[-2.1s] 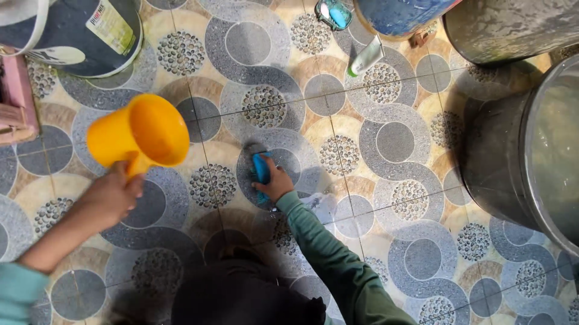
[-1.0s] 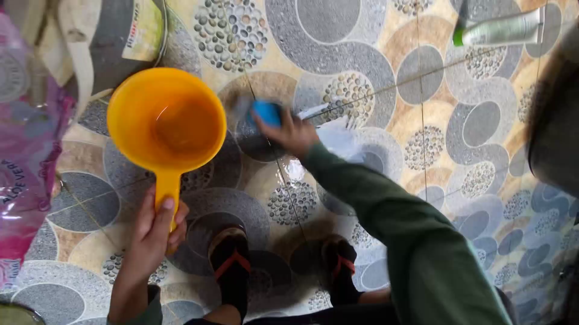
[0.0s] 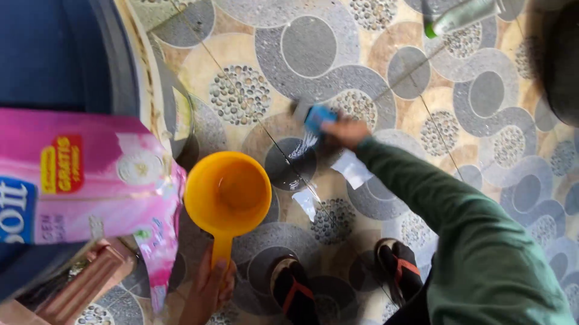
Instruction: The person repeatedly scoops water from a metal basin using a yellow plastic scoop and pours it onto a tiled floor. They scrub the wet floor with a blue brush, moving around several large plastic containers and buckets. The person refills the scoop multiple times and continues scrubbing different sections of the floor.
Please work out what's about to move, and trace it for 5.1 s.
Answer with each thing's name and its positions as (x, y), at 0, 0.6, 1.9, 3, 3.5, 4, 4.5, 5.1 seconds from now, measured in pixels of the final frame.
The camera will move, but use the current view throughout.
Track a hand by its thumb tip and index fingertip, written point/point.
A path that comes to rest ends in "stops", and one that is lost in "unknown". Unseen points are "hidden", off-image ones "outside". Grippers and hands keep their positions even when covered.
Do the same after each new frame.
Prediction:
yellow plastic scoop: (227, 196) (341, 127) (391, 105) (391, 105) (391, 105) (360, 104) outside (550, 64)
blue scrub brush: (315, 117) (417, 123) (428, 91) (428, 91) (411, 93) (396, 94) outside outside
white tube with green cap: (463, 15) (463, 15) (447, 24) outside hidden hidden hidden hidden
left hand: (226, 258)/(232, 247) (311, 149)/(311, 150) outside/(367, 7) outside (304, 96)/(305, 81) (341, 122)/(327, 125) outside (537, 84)/(530, 79)
right hand: (319, 131)/(321, 109) (410, 141)/(423, 104) (428, 35)/(434, 31) outside outside (377, 119)/(387, 97) (556, 114)/(543, 127) outside

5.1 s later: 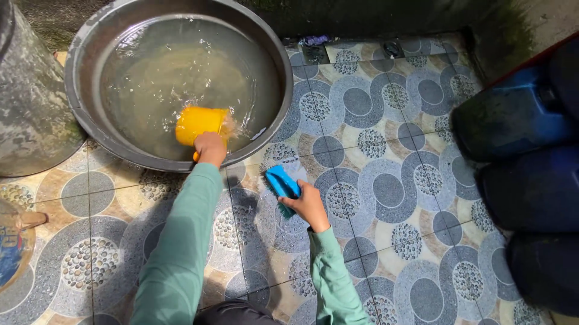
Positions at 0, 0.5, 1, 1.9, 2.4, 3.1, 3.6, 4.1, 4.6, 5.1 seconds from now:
yellow plastic scoop: (202, 126) (127, 131) outside outside outside outside outside outside outside (156, 175)
blue scrub brush: (282, 188) (214, 230) outside outside outside outside outside outside outside (246, 253)
left hand: (215, 141)/(212, 140) (123, 160)/(135, 169) outside outside outside outside outside outside outside (165, 221)/(158, 206)
right hand: (280, 199)/(294, 196) (222, 233)/(238, 217) outside outside outside outside outside outside outside/(204, 292) (242, 245)/(243, 210)

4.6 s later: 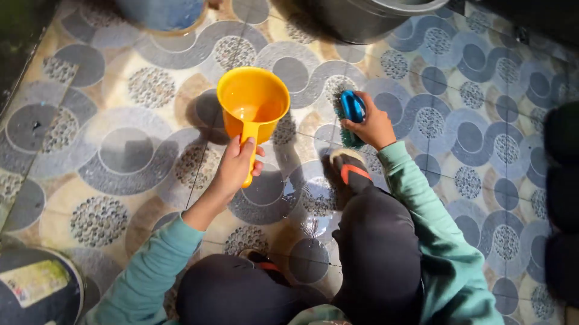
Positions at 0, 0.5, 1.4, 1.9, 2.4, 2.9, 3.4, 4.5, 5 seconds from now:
yellow plastic scoop: (252, 107) outside outside outside (210, 220) outside outside (115, 285) (59, 241)
blue scrub brush: (351, 114) (387, 86) (419, 56) (380, 76) (267, 190) (228, 276) (251, 313) (229, 242) (241, 238)
left hand: (251, 140)/(253, 138) (359, 23)/(348, 19) outside outside (239, 263)/(231, 249) outside outside (182, 227)/(166, 230) (155, 233)/(121, 239)
right hand: (341, 124)/(352, 95) (381, 87)/(388, 67) (414, 58)/(423, 40) (379, 79)/(377, 67) (273, 202)/(261, 183) (226, 291)/(226, 265) outside/(261, 300) (218, 252)/(247, 237) (220, 246)/(257, 238)

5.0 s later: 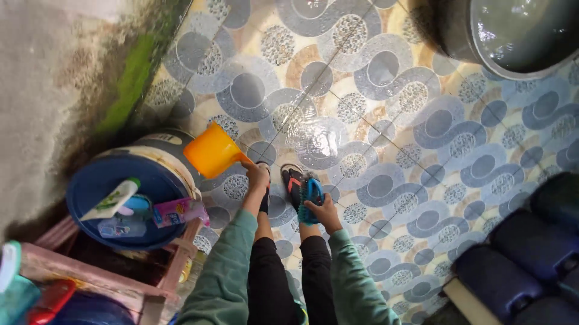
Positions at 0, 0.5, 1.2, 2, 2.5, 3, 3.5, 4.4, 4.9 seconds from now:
yellow plastic scoop: (213, 152) (318, 119) (553, 13) outside (445, 0) outside (420, 84) (185, 125) (189, 129)
blue scrub brush: (310, 199) (371, 180) outside outside (544, 101) (520, 139) (482, 158) (292, 127) (275, 152)
left hand: (260, 166)/(240, 160) (319, 142)/(322, 139) (527, 49)/(517, 50) outside (438, 28)/(431, 22) (501, 35)/(492, 41) (415, 141)/(415, 141) (211, 145)/(215, 145) (220, 132)/(215, 127)
right hand: (302, 201)/(316, 199) (366, 172)/(369, 180) outside outside (542, 107)/(553, 102) (518, 140)/(518, 137) (474, 163)/(481, 155) (292, 142)/(301, 128) (271, 163)/(285, 145)

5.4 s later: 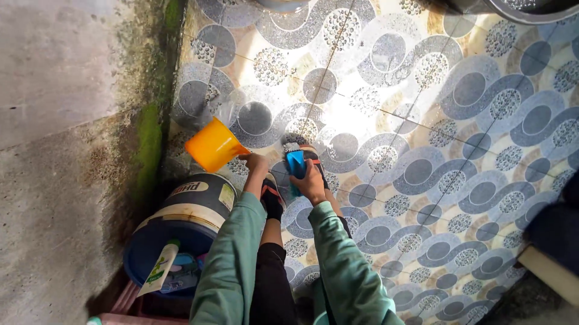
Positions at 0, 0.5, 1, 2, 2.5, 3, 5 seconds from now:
yellow plastic scoop: (214, 145) (263, 130) outside outside outside (305, 86) (312, 97)
blue scrub brush: (295, 167) (357, 172) (459, 117) (472, 95) (424, 167) (364, 154) (345, 142)
left hand: (259, 169)/(251, 163) (290, 160)/(278, 152) (475, 27)/(476, 1) outside (415, 35)/(406, 34) (290, 113)/(286, 112) (326, 145)/(324, 143)
right hand: (290, 178)/(304, 165) (349, 176)/(364, 172) (450, 120)/(461, 127) (468, 93)/(474, 105) (419, 165)/(427, 171) (359, 155)/(368, 158) (341, 140)/(348, 143)

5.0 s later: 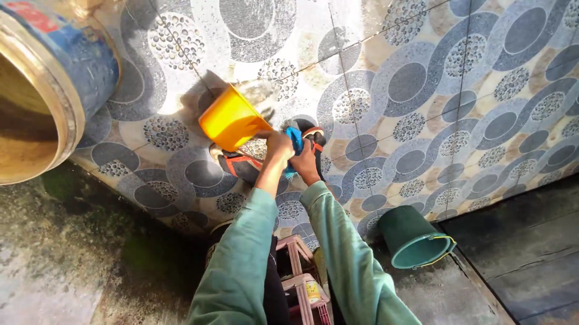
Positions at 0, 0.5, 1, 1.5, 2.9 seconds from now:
yellow plastic scoop: (232, 119) outside outside outside (457, 135)
blue scrub brush: (292, 144) (350, 100) (366, 61) (364, 71) (424, 193)
left hand: (283, 151)/(281, 146) outside outside outside (440, 129)/(443, 133)
right hand: (285, 150)/(298, 139) (344, 102)/(363, 92) (357, 62)/(376, 58) (358, 71)/(371, 69) (429, 189)/(424, 195)

